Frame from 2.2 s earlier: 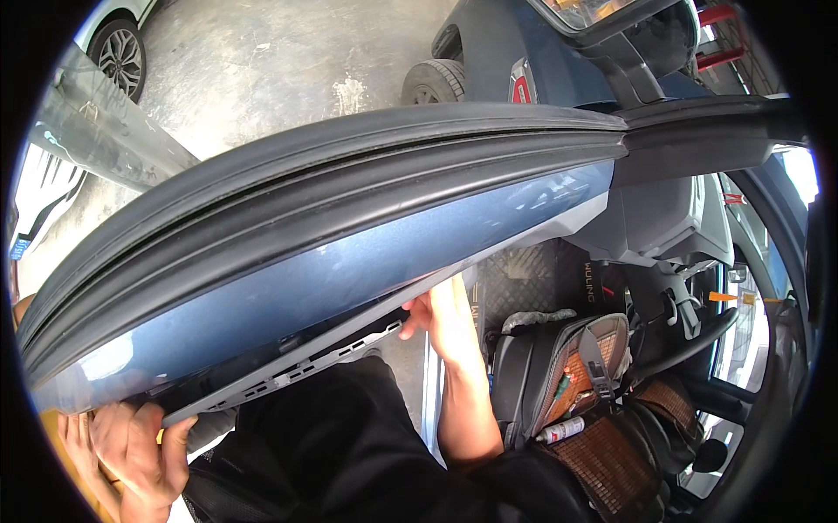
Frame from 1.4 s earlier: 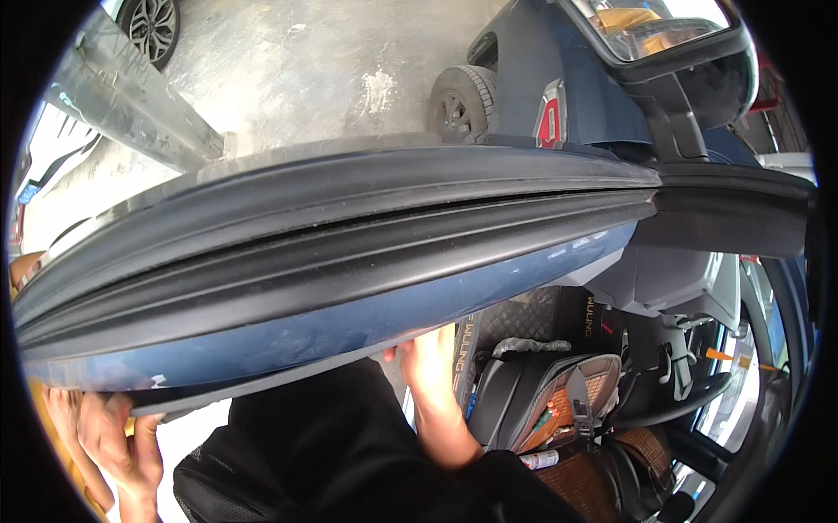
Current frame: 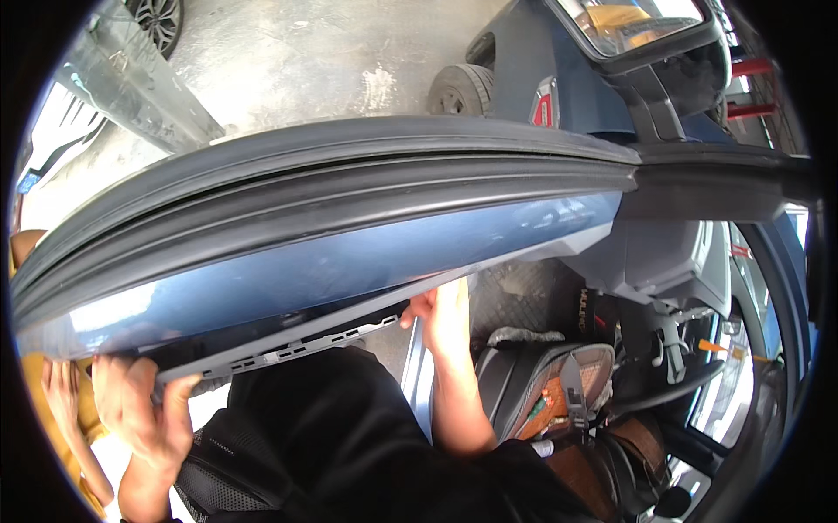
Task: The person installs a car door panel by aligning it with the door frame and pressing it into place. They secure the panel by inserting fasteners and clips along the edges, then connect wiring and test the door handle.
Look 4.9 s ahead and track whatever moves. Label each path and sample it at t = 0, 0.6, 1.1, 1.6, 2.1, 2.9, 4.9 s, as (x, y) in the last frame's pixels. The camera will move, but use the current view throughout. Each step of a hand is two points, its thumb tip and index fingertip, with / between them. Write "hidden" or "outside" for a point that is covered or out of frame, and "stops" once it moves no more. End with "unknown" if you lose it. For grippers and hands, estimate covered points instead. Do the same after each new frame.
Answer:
gray plastic door trim panel: (347, 320) (346, 330) (362, 315) (352, 341) (343, 342) (340, 318) (327, 323)
left hand: (189, 373)/(150, 367) (187, 379)/(148, 366) (163, 377)/(126, 371) (158, 390)/(144, 374) (165, 386)/(149, 370) (90, 358)/(72, 340) (96, 383)/(74, 360)
right hand: (442, 262)/(424, 262) (447, 273)/(416, 265) (431, 265)/(407, 260) (456, 265)/(416, 268) (481, 262)/(427, 283) (420, 267)/(406, 265) (401, 281)/(408, 258)

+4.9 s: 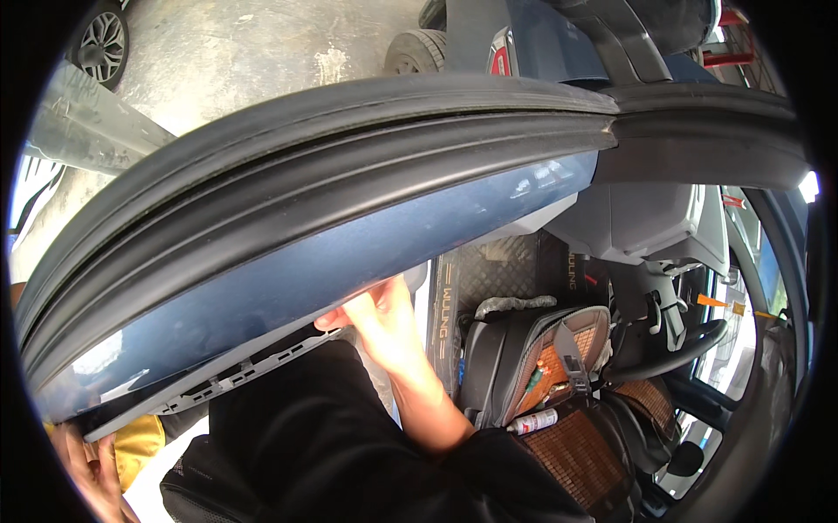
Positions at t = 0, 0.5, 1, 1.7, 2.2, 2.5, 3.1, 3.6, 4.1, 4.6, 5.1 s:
gray plastic door trim panel: (281, 340) (291, 348) (200, 387) (296, 323) (290, 341) (304, 341) (313, 308) (316, 344) (327, 340) (331, 344) (319, 333)
right hand: (343, 287)/(356, 256) (353, 293)/(355, 256) (355, 293)/(359, 251) (397, 250)/(380, 242) (374, 273)/(374, 252) (365, 287)/(369, 254) (335, 279)/(358, 261) (347, 293)/(375, 251) (344, 299)/(372, 254) (357, 301)/(373, 262) (351, 290)/(363, 270)

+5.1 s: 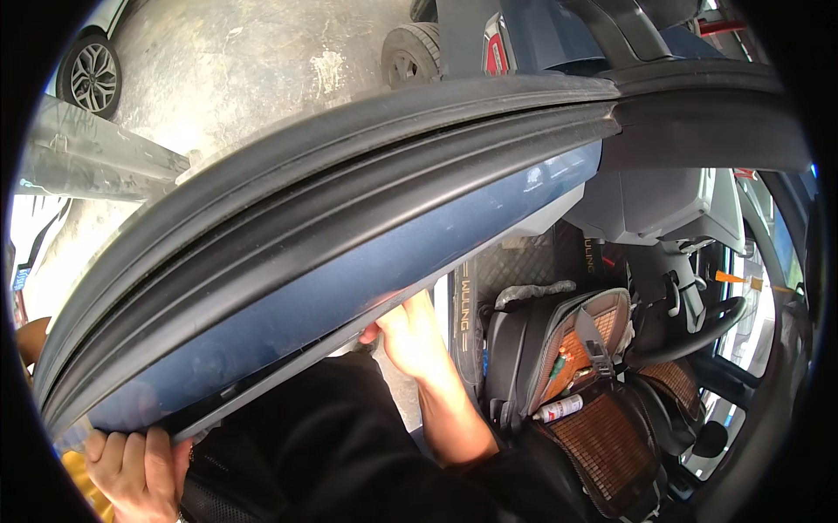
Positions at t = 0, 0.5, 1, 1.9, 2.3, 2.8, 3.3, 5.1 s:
gray plastic door trim panel: (334, 343) (315, 354) (310, 353) (299, 343) (298, 335) (278, 322) (274, 322) (273, 312)
chrome door handle with dark bezel: hidden hidden hidden hidden (338, 297) (321, 273) (326, 280) (326, 277)
left hand: (180, 438)/(152, 431) (142, 451)/(127, 438) (140, 444)/(116, 427) (137, 441)/(113, 431) (136, 434)/(115, 426) (205, 458)/(198, 445) (344, 281)/(353, 282) (336, 301)/(315, 287)
right hand: (364, 296)/(375, 275) (359, 291)/(372, 271) (351, 290)/(370, 278) (357, 283)/(373, 273) (363, 276)/(379, 264) (350, 251)/(375, 280) (361, 263)/(370, 273) (384, 251)/(389, 261)

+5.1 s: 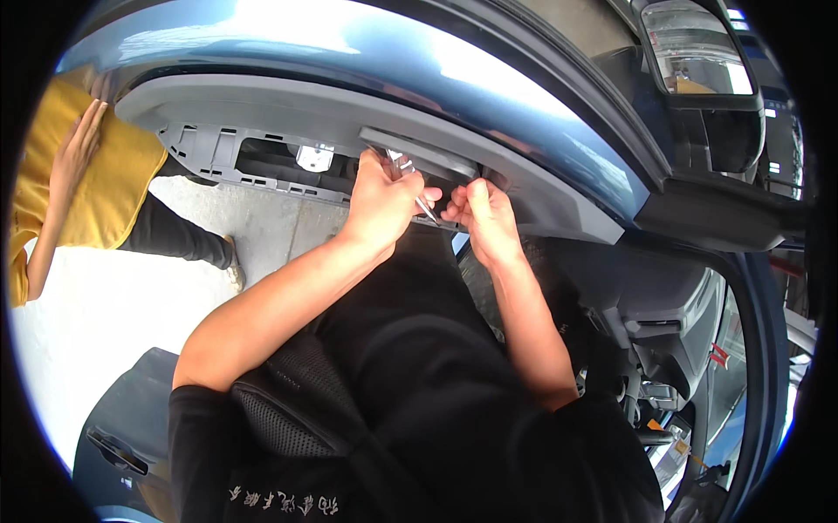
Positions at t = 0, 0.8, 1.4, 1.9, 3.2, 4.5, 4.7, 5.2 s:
gray plastic door trim panel: (356, 154) (363, 156) (362, 162) (368, 171) (382, 170) (383, 167) stops
left hand: (422, 177)/(406, 162) (407, 142)/(376, 134) (405, 157)/(371, 130) (403, 157)/(369, 127) (389, 160)/(362, 144) (392, 156)/(379, 147) (405, 146)/(388, 136) (414, 141)/(378, 150)
right hand: (472, 179)/(458, 195) (476, 178)/(454, 197) (487, 177)/(458, 191) (483, 168)/(466, 190) (482, 175)/(454, 190) (488, 177)/(453, 191) (494, 174)/(456, 184) (497, 169)/(452, 177)

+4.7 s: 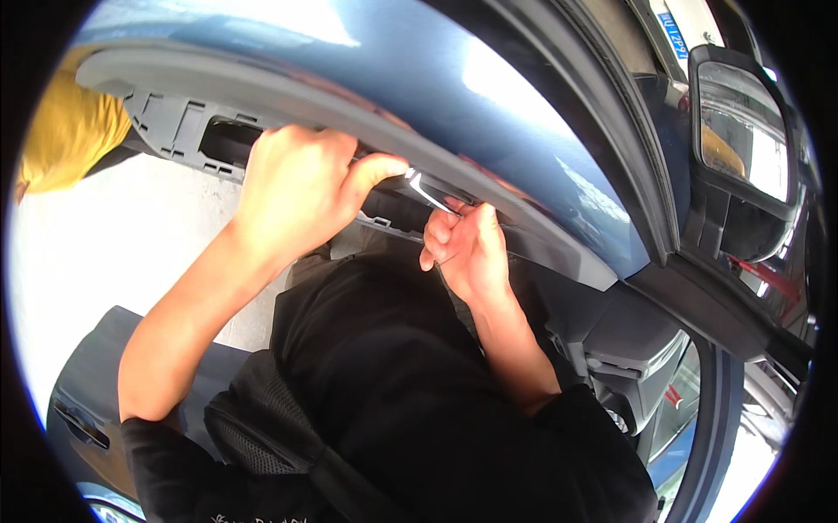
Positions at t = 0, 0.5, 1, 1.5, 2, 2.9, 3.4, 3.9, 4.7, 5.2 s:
chrome door handle with dark bezel: (419, 182) (421, 178) (418, 177) (412, 173) (419, 162) (403, 146) (399, 146) (394, 157) (388, 167) (394, 163)
left hand: (396, 157)/(377, 138) (407, 154)/(362, 153) (374, 149)/(345, 149) (345, 167)/(346, 128) (341, 167)/(354, 115) (343, 110)/(339, 108) (327, 120)/(327, 109) (318, 124)/(317, 118) (310, 137)/(318, 122) (326, 129)/(334, 112)
right hand: (490, 197)/(445, 198) (496, 193)/(443, 188) (489, 192)/(450, 183) (481, 193)/(456, 197) (484, 182)/(463, 175) (460, 162)/(448, 166) (459, 166)/(442, 166) (462, 177)/(447, 164) (465, 184)/(446, 176) (440, 177)/(438, 181)

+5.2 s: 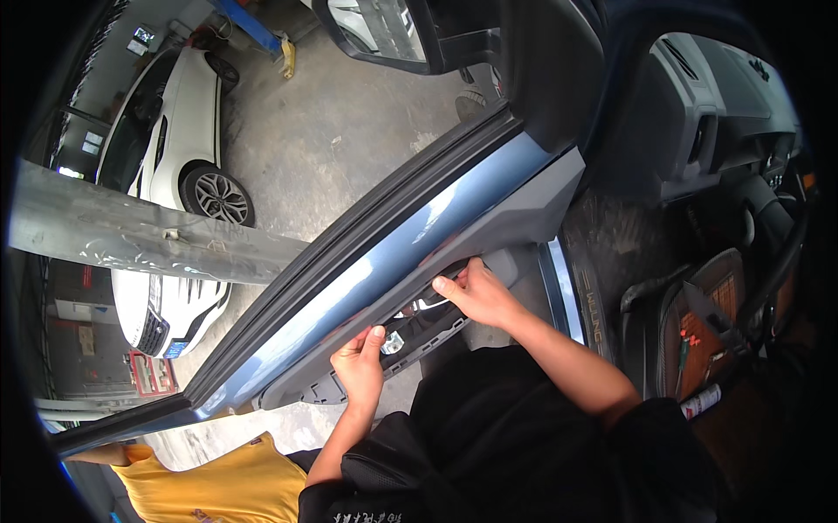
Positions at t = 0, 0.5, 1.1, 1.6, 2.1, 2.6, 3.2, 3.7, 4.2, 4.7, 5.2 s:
left hand: (379, 329)/(374, 320) (368, 329)/(367, 328) (365, 329)/(367, 325) (376, 330)/(372, 326) (379, 330)/(372, 323) (394, 329)/(384, 327) (392, 315)/(374, 312) (391, 317)/(386, 326) (393, 314)/(396, 330) (395, 314)/(394, 326) (385, 324)/(392, 324)
right hand: (436, 282)/(463, 270) (431, 283)/(453, 265) (434, 281)/(456, 267) (436, 277)/(451, 269) (440, 272)/(469, 275) (443, 279)/(453, 275) (442, 271)/(462, 276) (453, 273)/(470, 278) (455, 268)/(482, 267) (458, 263)/(465, 270) (444, 290)/(458, 289)

